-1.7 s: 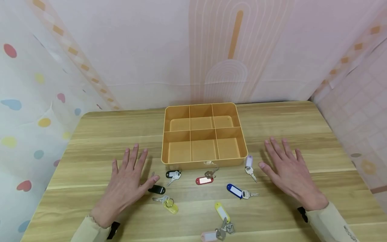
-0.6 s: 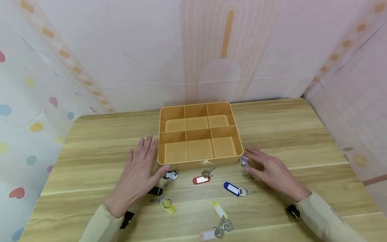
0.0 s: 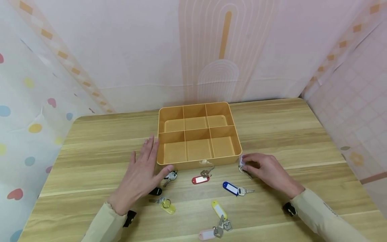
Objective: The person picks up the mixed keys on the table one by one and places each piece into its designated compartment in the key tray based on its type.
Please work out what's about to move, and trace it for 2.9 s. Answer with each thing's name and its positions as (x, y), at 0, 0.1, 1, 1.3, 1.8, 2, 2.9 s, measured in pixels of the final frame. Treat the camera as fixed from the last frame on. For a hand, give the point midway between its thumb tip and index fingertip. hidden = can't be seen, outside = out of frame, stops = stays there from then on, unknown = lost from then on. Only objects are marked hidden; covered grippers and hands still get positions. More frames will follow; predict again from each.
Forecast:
key with purple tag: (242, 165) (242, 165) (243, 165) (246, 166) (247, 158) (246, 152) (236, 128)
right hand: (232, 164) (232, 164) (236, 164) (239, 162) (242, 154) (241, 147) (230, 123)

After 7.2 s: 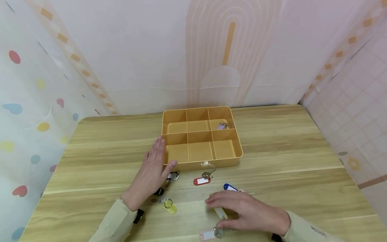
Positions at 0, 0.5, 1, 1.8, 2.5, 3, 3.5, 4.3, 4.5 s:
key with pink tag: (212, 235) (212, 235) (211, 234) (210, 234) (208, 232) (208, 226) (215, 208) (220, 181) (219, 176)
right hand: (203, 216) (203, 231) (205, 232) (204, 229) (203, 227) (203, 220) (207, 207) (211, 177) (212, 172)

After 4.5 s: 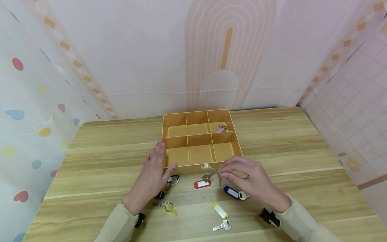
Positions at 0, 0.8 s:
key with pink tag: (220, 178) (217, 148)
right hand: (212, 174) (209, 144)

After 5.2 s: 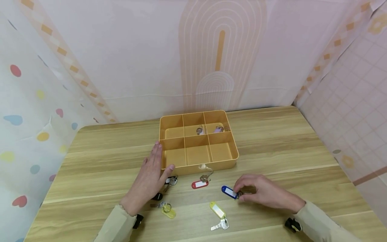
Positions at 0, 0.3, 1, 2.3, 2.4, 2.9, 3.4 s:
key with blue tag: hidden (233, 193) (231, 193) (231, 182) (230, 181) (219, 171) (202, 152)

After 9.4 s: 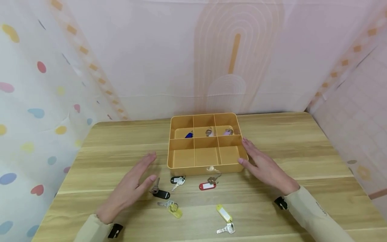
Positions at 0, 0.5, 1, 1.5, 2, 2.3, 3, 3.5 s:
key with black tag: (159, 192) (159, 192) (159, 192) (158, 193) (157, 195) (154, 195) (160, 186) (168, 176)
left hand: (148, 164) (145, 182) (146, 190) (145, 191) (143, 191) (143, 189) (151, 182) (159, 171)

